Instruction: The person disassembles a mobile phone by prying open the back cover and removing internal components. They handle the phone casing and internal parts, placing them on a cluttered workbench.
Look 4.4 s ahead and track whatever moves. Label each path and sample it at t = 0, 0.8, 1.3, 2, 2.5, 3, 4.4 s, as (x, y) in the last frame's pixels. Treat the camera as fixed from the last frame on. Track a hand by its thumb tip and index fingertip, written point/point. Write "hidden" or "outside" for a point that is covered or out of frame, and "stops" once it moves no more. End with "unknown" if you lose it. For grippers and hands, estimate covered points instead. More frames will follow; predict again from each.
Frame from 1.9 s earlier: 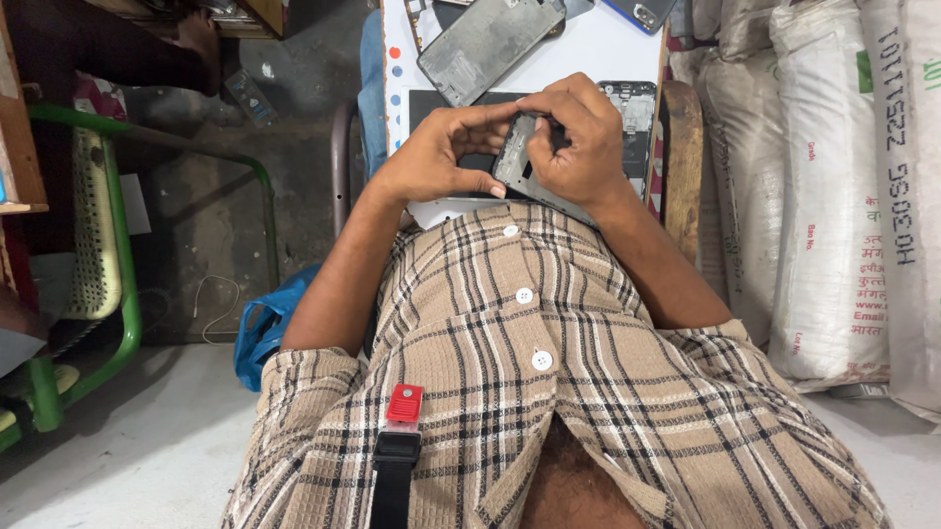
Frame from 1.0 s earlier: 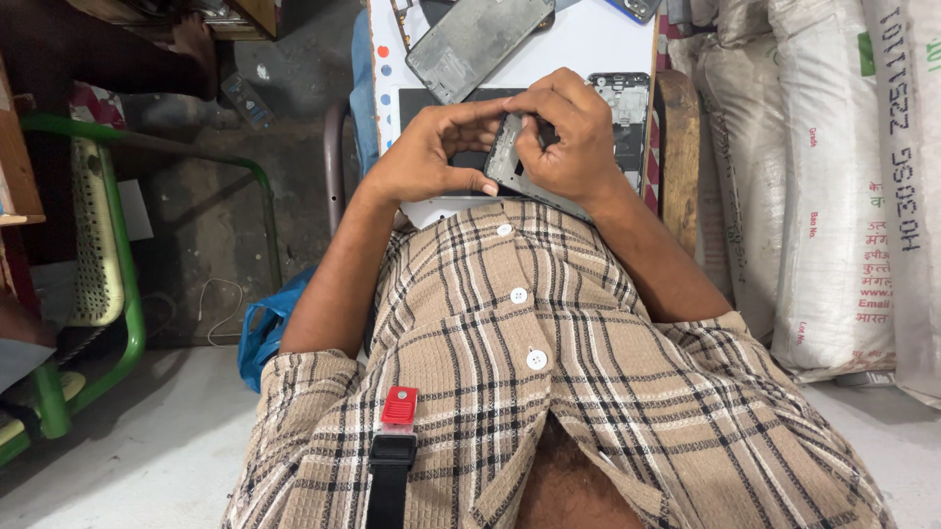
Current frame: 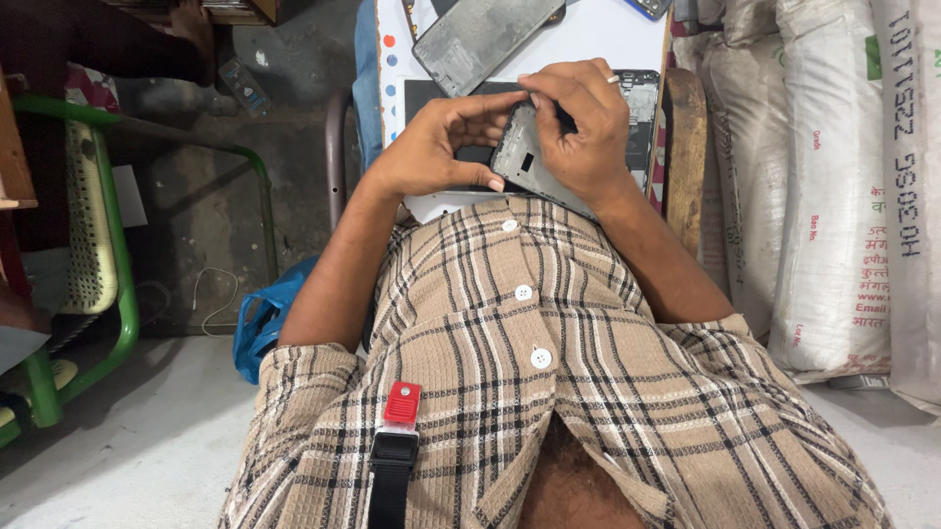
right hand: (534, 92)/(527, 82) (526, 94)/(525, 84) (519, 103)/(521, 86) (532, 109)/(528, 99) (530, 110)/(529, 103) (529, 108)/(531, 101) (515, 115)/(520, 106)

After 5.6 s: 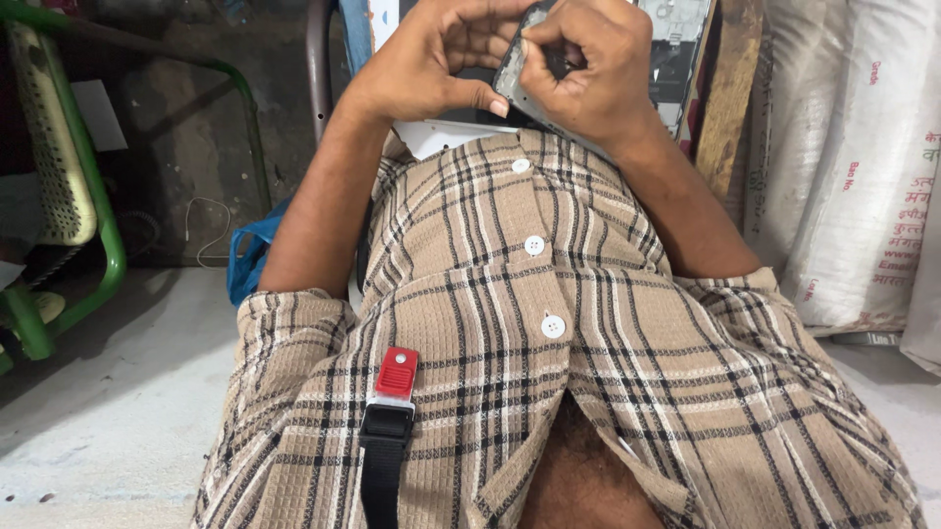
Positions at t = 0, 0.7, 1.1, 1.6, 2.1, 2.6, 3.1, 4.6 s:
gray metal phone chassis: (559, 87) (561, 86) (562, 91) (539, 101) (546, 101) (549, 103) (542, 81) (544, 81)
left hand: (504, 110)/(529, 4) (504, 105)/(526, 4) (505, 116)/(533, 9) (493, 121)/(528, 7) (493, 121)/(527, 11) (501, 120)/(535, 2) (500, 111)/outside (496, 85)/(493, 43)
right hand: (529, 45)/(538, 35) (534, 24)/(538, 20) (547, 25)/(557, 23) (496, 92)/(506, 80) (509, 69)/(515, 57) (508, 64)/(505, 41) (516, 61)/(513, 48) (500, 60)/(508, 53)

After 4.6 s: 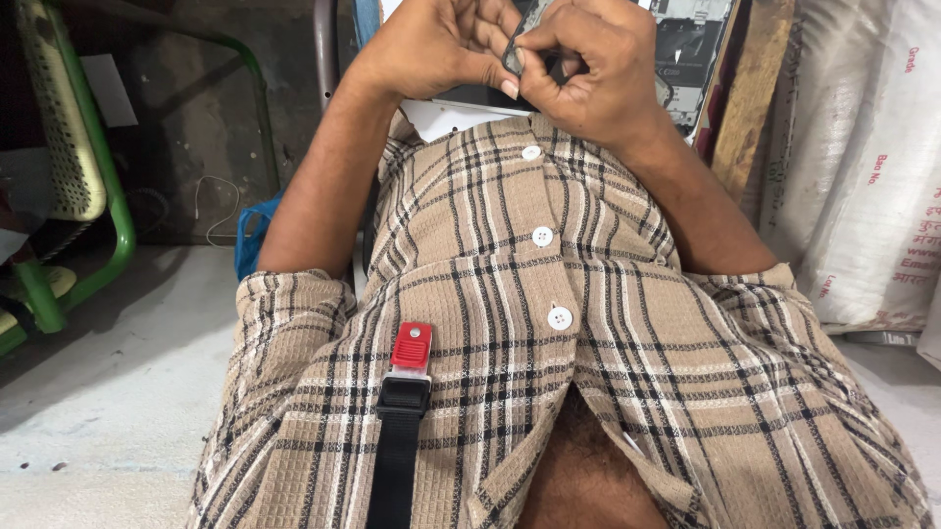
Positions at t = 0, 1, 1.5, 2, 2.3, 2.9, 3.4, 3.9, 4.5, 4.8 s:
left hand: (516, 76)/(514, 33) (518, 75)/(519, 21) (519, 76)/(521, 28) (520, 75)/(522, 30) (516, 73)/(518, 27) (513, 98)/outside (511, 99)/outside (513, 96)/outside (514, 104)/outside (513, 103)/outside
right hand: (521, 51)/(530, 44) (521, 54)/(535, 46) (531, 54)/(542, 51) (534, 37)/(538, 27) (539, 28)/(539, 19) (518, 79)/(522, 63) (519, 64)/(522, 52) (520, 76)/(516, 64) (541, 24)/(543, 16) outside

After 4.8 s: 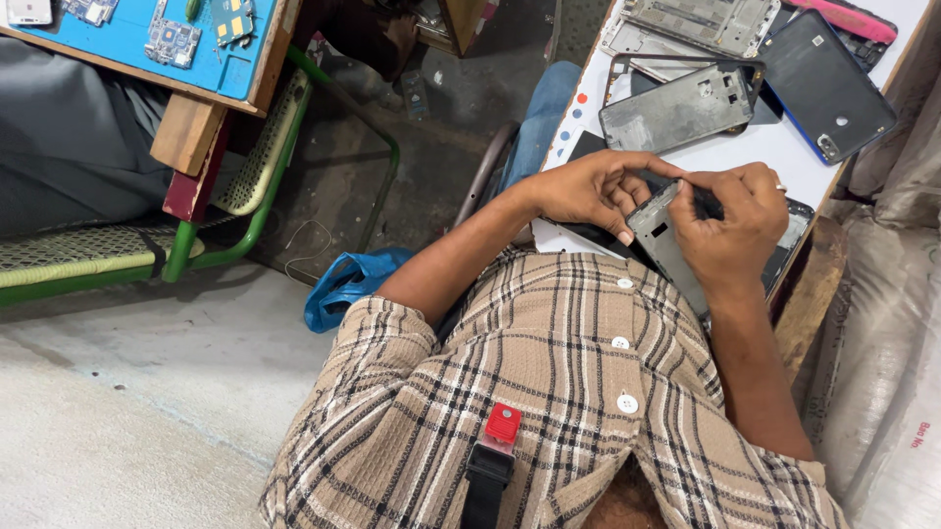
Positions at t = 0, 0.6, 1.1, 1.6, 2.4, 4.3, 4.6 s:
gray metal phone chassis: (678, 244) (682, 242) (683, 243) (683, 243) (685, 239) (683, 225) (677, 222)
left hand: (627, 240)/(682, 175) (630, 241)/(686, 172) (631, 240)/(686, 173) (631, 241)/(687, 172) (634, 235)/(690, 167) (633, 215)/(648, 186) (632, 216)/(646, 188)

